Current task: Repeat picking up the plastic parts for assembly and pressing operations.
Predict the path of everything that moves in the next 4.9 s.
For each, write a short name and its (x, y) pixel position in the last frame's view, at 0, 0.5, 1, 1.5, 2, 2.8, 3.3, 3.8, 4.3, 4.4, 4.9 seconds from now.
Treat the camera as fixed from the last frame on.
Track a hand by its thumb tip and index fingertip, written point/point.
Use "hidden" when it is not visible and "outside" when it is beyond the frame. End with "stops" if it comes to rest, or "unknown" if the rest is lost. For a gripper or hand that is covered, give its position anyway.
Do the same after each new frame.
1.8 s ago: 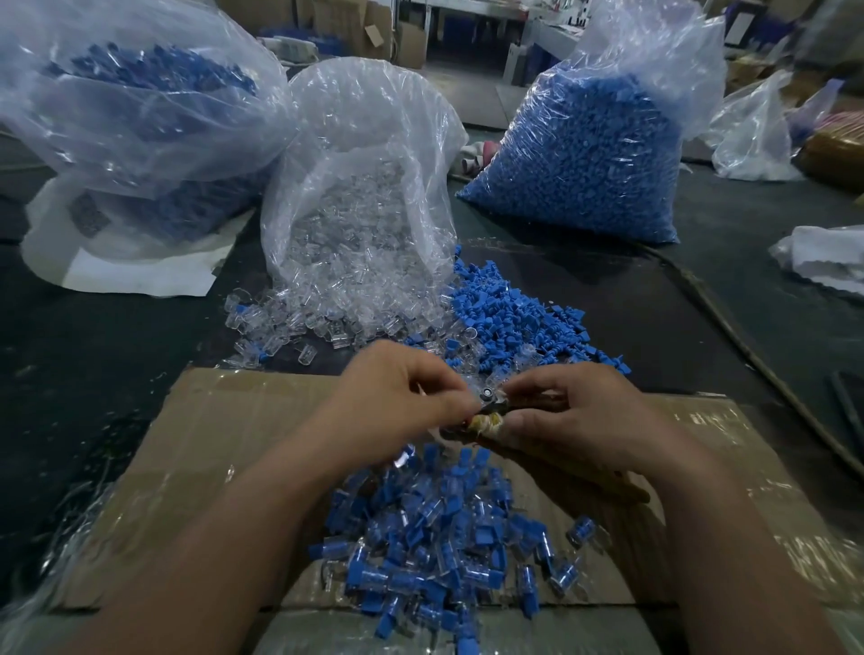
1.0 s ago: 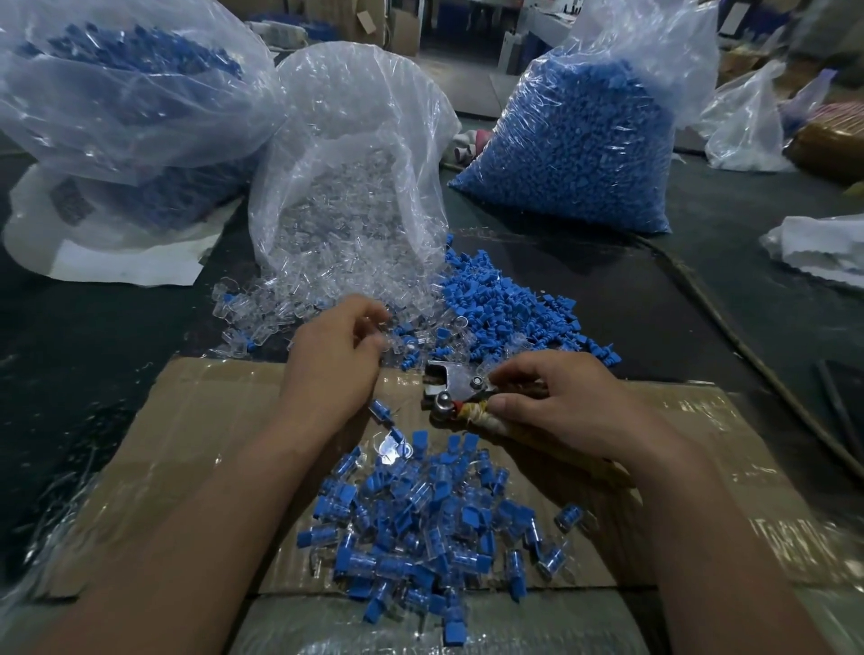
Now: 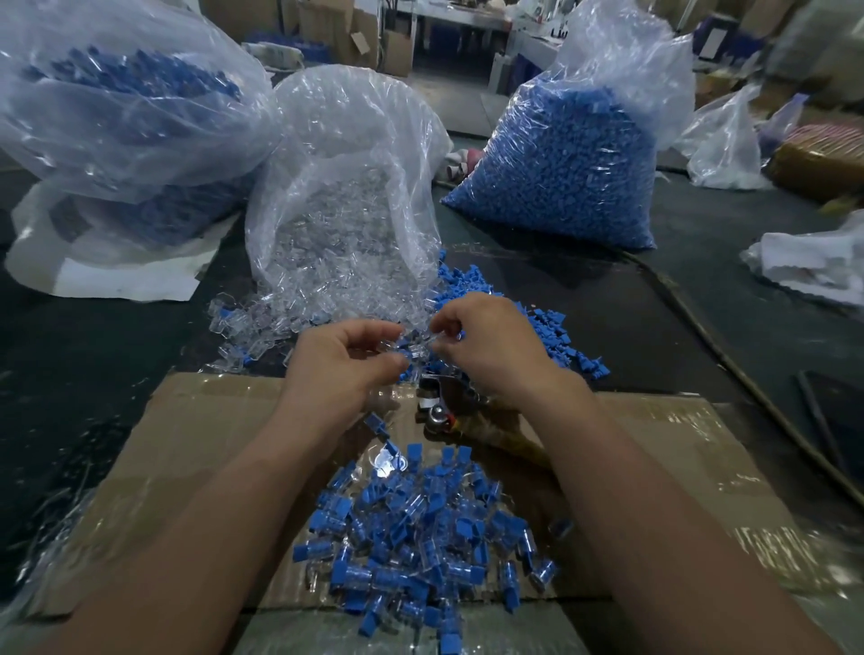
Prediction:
clear plastic cap: (406, 342) (413, 357) (430, 368) (438, 369) (445, 364) (435, 374) (439, 376) (439, 384) (435, 373) (423, 363) (410, 352)
blue plastic insert: (433, 334) (455, 344) (439, 366) (449, 368) (453, 365) (444, 370) (448, 372) (447, 383) (441, 369) (428, 357) (413, 345)
left hand: (408, 361)/(409, 333) (419, 372)/(415, 348) (442, 383)/(451, 353) (444, 379)/(467, 348) (443, 373)/(455, 357) (427, 375)/(435, 368) (437, 380)/(442, 375) (444, 393)/(445, 383) (439, 380)/(437, 372) (425, 370)/(422, 362) (405, 357)/(406, 352)
right hand: (429, 330)/(427, 317) (453, 341)/(453, 338) (436, 370)/(440, 359) (442, 386)/(453, 358) (443, 384)/(440, 329) (437, 385)/(433, 341) (444, 377)/(439, 343) (439, 389)/(436, 358) (455, 377)/(461, 359) (480, 376)/(490, 365) (486, 468)/(477, 389)

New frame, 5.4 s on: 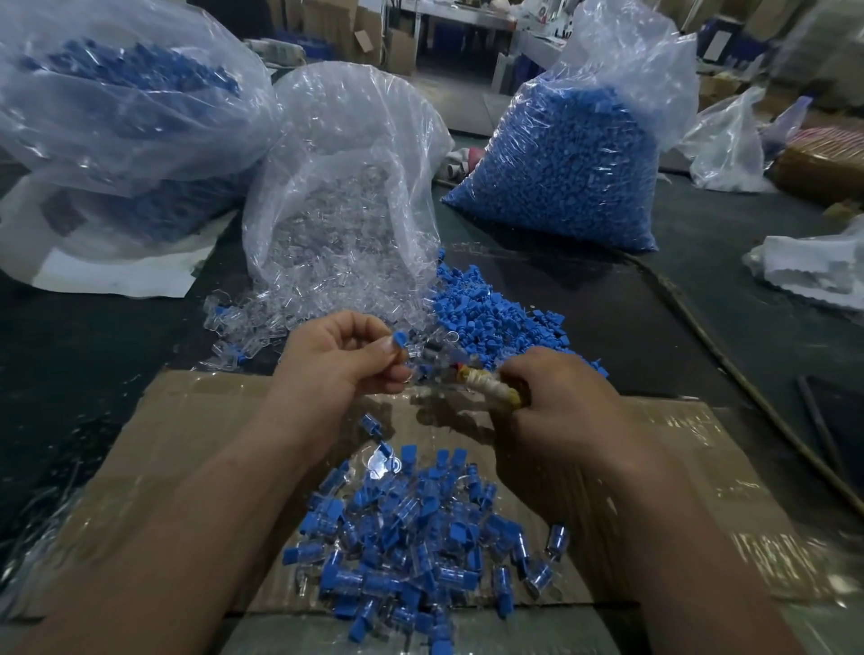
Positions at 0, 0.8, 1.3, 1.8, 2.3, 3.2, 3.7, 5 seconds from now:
pliers with taped handles: (486, 382) (469, 369) (471, 371) (468, 374) (463, 372) (481, 413) (466, 420) (474, 427)
clear plastic cap: (400, 346) (402, 337) (404, 340) (401, 341) (398, 340) (450, 423) hidden hidden
blue plastic insert: (400, 338) (400, 329) (403, 334) (400, 335) (395, 333) (458, 430) hidden hidden
left hand: (393, 348)/(396, 343) (395, 337)/(399, 332) (398, 338)/(404, 336) (394, 339)/(402, 340) (388, 338)/(396, 338) (454, 430)/(450, 417) (417, 370)/(417, 367) (437, 371)/(441, 366)
right hand: (498, 399)/(493, 396) (465, 398)/(468, 368) (463, 401)/(457, 372) (465, 406)/(459, 384) (463, 401)/(455, 382) (454, 454)/(454, 379) (446, 431)/(450, 377) (444, 357)/(449, 364)

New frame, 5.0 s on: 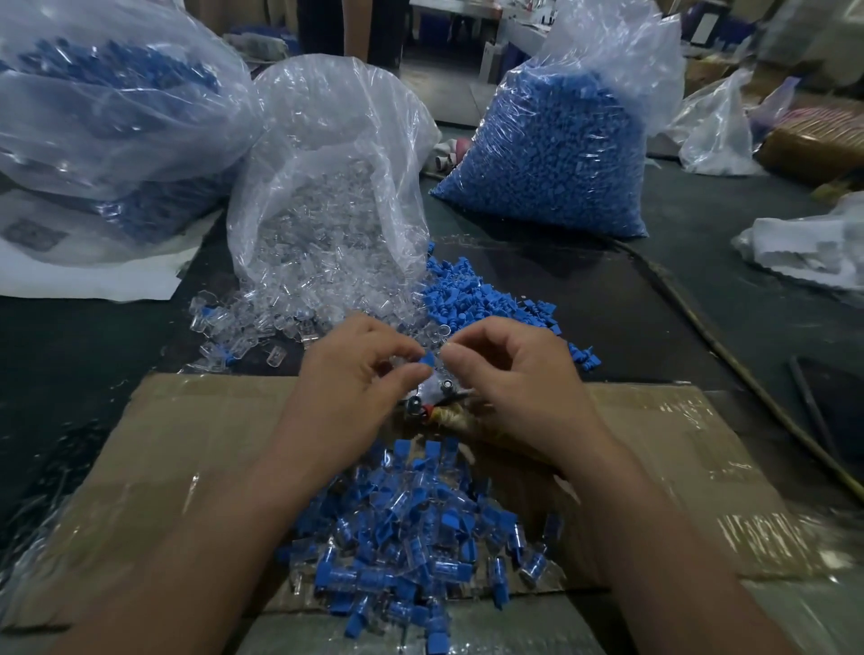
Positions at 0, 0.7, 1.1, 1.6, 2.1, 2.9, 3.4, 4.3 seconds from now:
pliers with taped handles: (467, 419) (467, 419) (467, 419) (467, 419) (467, 419) (467, 419) (467, 419) (471, 356)
clear plastic cap: (420, 362) (417, 358) (422, 360) (420, 356) (426, 365) (426, 370) (396, 340) (387, 331)
blue plastic insert: (433, 358) (435, 358) (434, 360) (428, 355) (434, 362) (432, 369) (400, 334) (387, 321)
left hand: (428, 365)/(431, 359) (410, 357)/(424, 355) (424, 367)/(431, 357) (423, 365)/(426, 352) (427, 374)/(430, 360) (427, 374)/(429, 370) (391, 344)/(397, 339) (380, 329)/(383, 322)
right hand: (434, 350)/(440, 357) (438, 359)/(444, 357) (436, 360)/(443, 362) (415, 364)/(416, 337) (423, 377)/(422, 346) (422, 383)/(418, 340) (476, 429)/(470, 357) (483, 377)/(474, 358)

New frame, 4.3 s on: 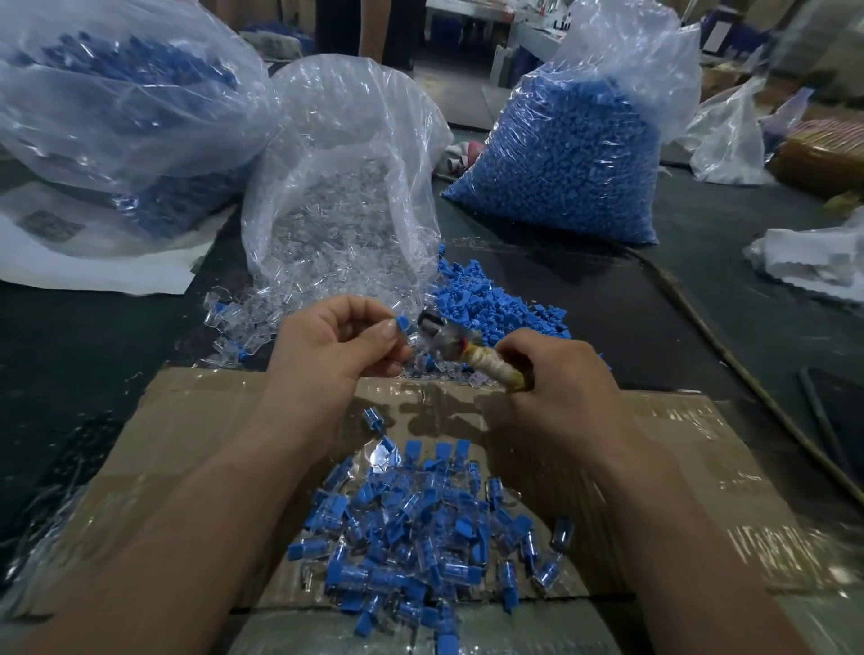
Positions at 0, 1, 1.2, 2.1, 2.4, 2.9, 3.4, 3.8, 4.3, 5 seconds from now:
pliers with taped handles: (486, 359) (471, 361) (472, 362) (469, 393) (484, 410) (467, 415) (470, 414) (467, 413) (476, 421) (476, 421)
clear plastic cap: (402, 332) (407, 325) (406, 326) (425, 336) hidden hidden hidden hidden hidden hidden
blue plastic insert: (402, 323) (405, 317) (405, 319) (432, 333) (481, 461) hidden hidden hidden hidden hidden
clear plastic cap: hidden hidden hidden hidden hidden hidden hidden (378, 354) (390, 339) (415, 343)
left hand: (395, 330)/(399, 323) (401, 327)/(405, 321) (401, 329)/(408, 322) (417, 340)/(428, 334) (480, 458)/(485, 440) (384, 346)/(396, 331) (372, 346)/(379, 330) (379, 351)/(381, 341) (380, 342)/(402, 328) (417, 362)/(435, 319)
right hand: (495, 381)/(486, 361) (469, 395)/(463, 373) (472, 394)/(473, 386) (457, 413)/(455, 388) (442, 432)/(451, 389) (443, 440)/(446, 367) (443, 433)/(446, 362) (447, 430)/(449, 363) (508, 341)/(509, 348) (535, 342)/(535, 345)

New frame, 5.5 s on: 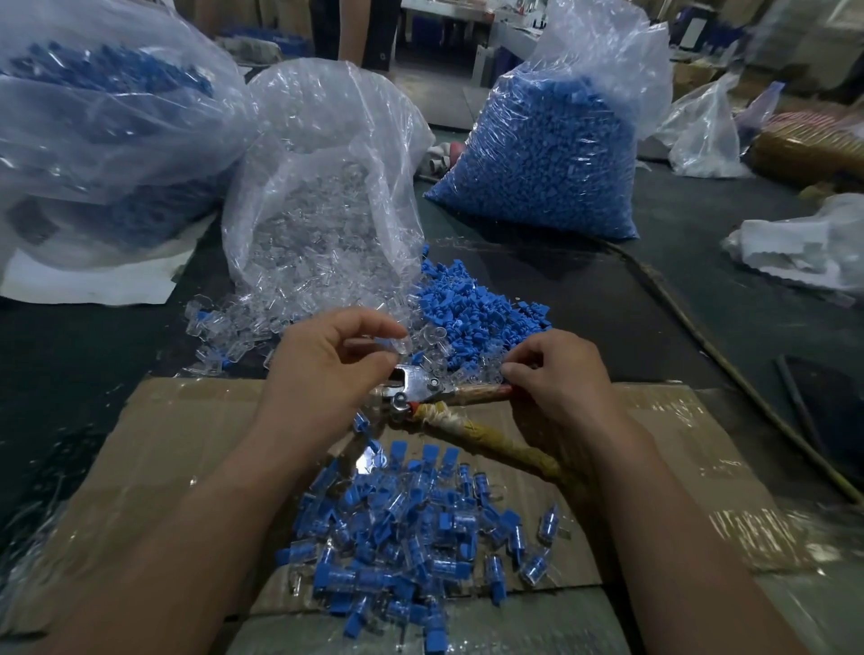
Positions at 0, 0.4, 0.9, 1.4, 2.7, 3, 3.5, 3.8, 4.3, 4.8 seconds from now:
pliers with taped handles: (459, 417) (459, 417) (459, 417) (459, 417) (459, 417) (459, 417) (459, 417) (459, 417) (455, 417) (455, 385)
clear plastic cap: (401, 346) (398, 346) (403, 351) (416, 358) (416, 369) (418, 368) (416, 373) (405, 359) (406, 359) (395, 347)
blue plastic insert: hidden (502, 353) (495, 333) (428, 358) (424, 366) (426, 364) (423, 372) (412, 354) (410, 352) (396, 339)
left hand: (397, 355)/(412, 329) (397, 355)/(398, 346) (403, 359)/(402, 349) (419, 365)/(424, 348) (419, 377)/(412, 360) (411, 380)/(416, 365) (422, 381)/(418, 373) (407, 364)/(409, 357) (403, 365)/(406, 361) (390, 352)/(388, 343)
right hand: (498, 358)/(497, 363) (492, 348)/(501, 354) (486, 335)/(488, 331) (429, 361)/(430, 360) (413, 382)/(408, 348) (422, 378)/(418, 338) (413, 384)/(408, 343) (462, 382)/(462, 350) (461, 448)/(458, 380) (478, 394)/(474, 374)

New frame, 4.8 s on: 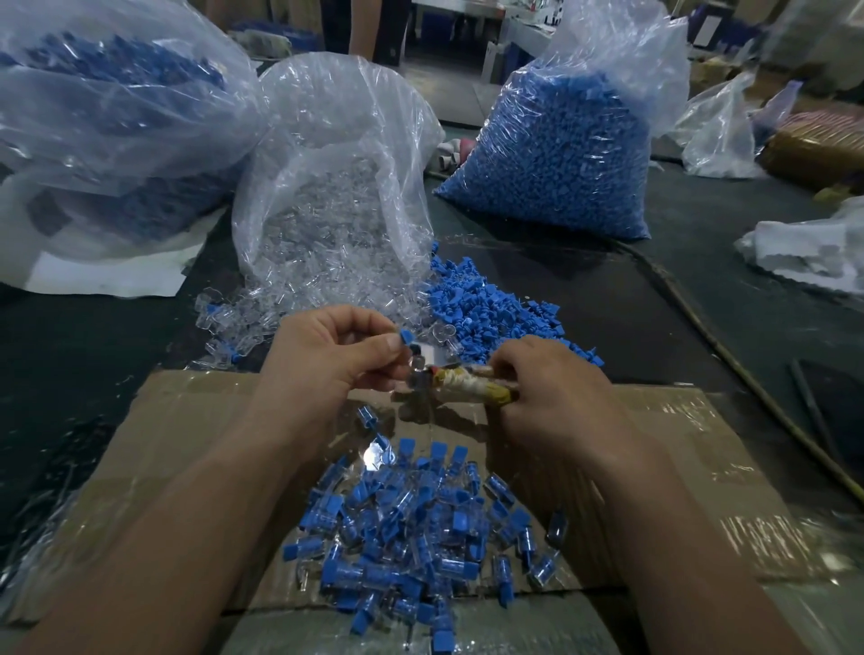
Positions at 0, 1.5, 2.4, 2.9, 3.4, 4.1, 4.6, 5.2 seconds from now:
pliers with taped handles: (467, 384) (462, 358) (480, 408) (456, 412) (455, 412) (463, 420) stops
clear plastic cap: (405, 344) (392, 327) hidden hidden hidden hidden hidden hidden
blue plastic insert: (406, 336) (389, 319) (470, 451) hidden hidden hidden hidden hidden
clear plastic cap: hidden hidden hidden hidden hidden (392, 336) (411, 348) (417, 351)
left hand: (400, 349)/(399, 340) (387, 327)/(390, 322) (469, 450)/(471, 431) (412, 362)/(419, 356) (358, 364)/(401, 336) (390, 341)/(394, 329) (410, 357)/(412, 349) (412, 356)/(416, 352)
right hand: (487, 392)/(484, 373) (472, 389)/(463, 371) (451, 441)/(448, 389) (445, 438)/(449, 368) (446, 428)/(444, 365) (495, 343)/(495, 350) (466, 352)/(464, 329) (482, 332)/(477, 324)

